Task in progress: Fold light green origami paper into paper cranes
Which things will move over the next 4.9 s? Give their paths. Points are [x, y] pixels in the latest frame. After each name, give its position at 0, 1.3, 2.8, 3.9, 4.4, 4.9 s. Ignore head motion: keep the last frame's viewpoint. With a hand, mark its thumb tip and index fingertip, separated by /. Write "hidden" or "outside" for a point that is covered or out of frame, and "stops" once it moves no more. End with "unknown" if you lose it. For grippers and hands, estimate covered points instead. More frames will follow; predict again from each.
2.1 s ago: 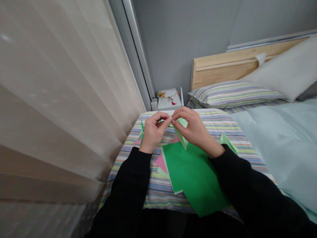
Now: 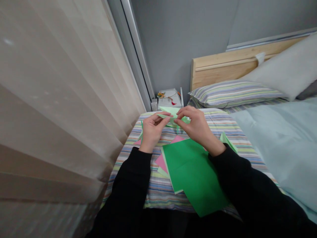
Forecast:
light green folded origami paper: [172, 116] [173, 118] [175, 124] [176, 132] [177, 137] [181, 131]
left hand: [172, 118]/[170, 115] [173, 119]/[167, 115] [169, 117]/[168, 117] [170, 118]/[169, 120] [175, 121]/[172, 126] [181, 126]/[175, 130]
right hand: [175, 120]/[178, 123] [177, 120]/[178, 123] [173, 124]/[175, 126] [170, 124]/[172, 128] [174, 118]/[176, 122] [182, 109]/[184, 114]

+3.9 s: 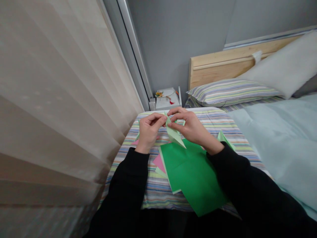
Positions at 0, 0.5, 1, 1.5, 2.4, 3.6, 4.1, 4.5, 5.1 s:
light green folded origami paper: [173, 132] [174, 136] [178, 130] [177, 130] [166, 111] [167, 131] [164, 134] [164, 131] [171, 127]
left hand: [167, 117]/[166, 120] [173, 121]/[170, 125] [178, 125]/[173, 129] [176, 124]/[172, 128] [158, 114]/[160, 114] [166, 117]/[164, 117] [166, 116]/[165, 119] [160, 112]/[162, 116] [166, 117]/[170, 114]
right hand: [167, 124]/[170, 128] [171, 117]/[173, 121] [179, 109]/[181, 113] [178, 109]/[179, 111] [170, 119]/[169, 115] [170, 122]/[172, 118] [168, 123]/[168, 125] [167, 123]/[170, 115] [172, 119]/[176, 110]

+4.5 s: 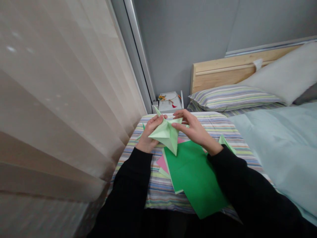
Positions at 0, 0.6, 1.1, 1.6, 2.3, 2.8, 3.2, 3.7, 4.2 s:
light green folded origami paper: [168, 133] [175, 129] [177, 129] [176, 131] [173, 135] [173, 125] [171, 122] [172, 121] [170, 123]
left hand: [165, 115]/[166, 118] [171, 119]/[174, 117] [170, 120]/[170, 117] [172, 122]/[170, 116] [165, 116]/[168, 119] [163, 114]/[171, 113] [176, 126]/[173, 114] [168, 117]/[169, 115] [164, 116]/[163, 117]
right hand: [171, 126]/[173, 118] [176, 122]/[180, 113] [176, 123]/[176, 119] [175, 123]/[175, 120] [173, 124]/[174, 128] [181, 117]/[181, 121] [174, 122]/[180, 115] [180, 120]/[186, 112] [178, 120]/[183, 109]

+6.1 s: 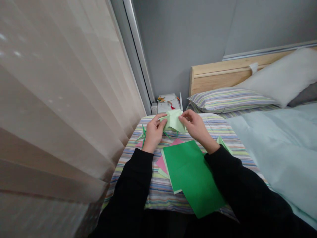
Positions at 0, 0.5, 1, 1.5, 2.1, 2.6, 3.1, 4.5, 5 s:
light green folded origami paper: [173, 120] [172, 120] [172, 121] [173, 128] [175, 125] [174, 123] [177, 128] [175, 125] [173, 126]
left hand: [168, 119]/[168, 116] [168, 122]/[168, 117] [169, 121]/[168, 118] [173, 121]/[172, 122] [177, 127]/[174, 125] [174, 123]/[172, 125] [182, 135]/[178, 134] [178, 126]/[175, 131] [171, 121]/[172, 125]
right hand: [178, 117]/[182, 118] [177, 120]/[180, 111] [176, 120]/[176, 121] [173, 124]/[177, 126] [175, 121]/[178, 124] [176, 121]/[180, 124] [175, 123]/[182, 127] [179, 115]/[182, 124] [173, 120]/[175, 120]

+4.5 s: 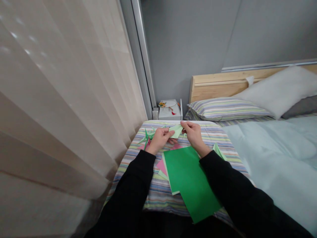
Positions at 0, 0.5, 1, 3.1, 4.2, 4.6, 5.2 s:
left hand: [178, 132]/[175, 136] [172, 127]/[173, 130] [174, 130]/[172, 129] [170, 127]/[169, 125] [173, 128]/[170, 129] [171, 127]/[170, 128] [173, 129]/[170, 132]
right hand: [180, 121]/[182, 130] [175, 126]/[176, 126] [174, 128]/[179, 128] [174, 130]/[175, 131] stops

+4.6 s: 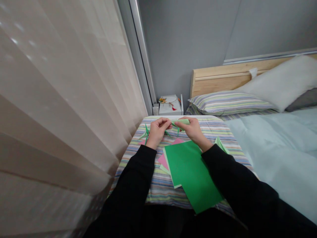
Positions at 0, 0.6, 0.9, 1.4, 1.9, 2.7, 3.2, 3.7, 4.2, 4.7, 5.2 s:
light green folded origami paper: [179, 124] [178, 124] [178, 123] [176, 123] [174, 125] [173, 127] [176, 132] [172, 127] [170, 128] [170, 133] [174, 123]
left hand: [172, 122]/[170, 123] [174, 123]/[171, 127] [172, 122]/[170, 125] [174, 124]/[169, 127] [168, 121]/[166, 123] [169, 121]/[166, 123] [174, 123]/[171, 127] [166, 118]/[165, 122] [166, 119]/[165, 121] [170, 121]/[169, 123] [172, 123]/[171, 124]
right hand: [174, 122]/[176, 125] [175, 122]/[177, 125] [180, 117]/[181, 121] [173, 126]/[176, 128] [172, 127]/[173, 128] [171, 128]/[176, 131] [172, 126]/[173, 128] [174, 123]/[175, 127] [173, 126]/[174, 129] [170, 129]/[173, 133] [175, 122]/[178, 122]

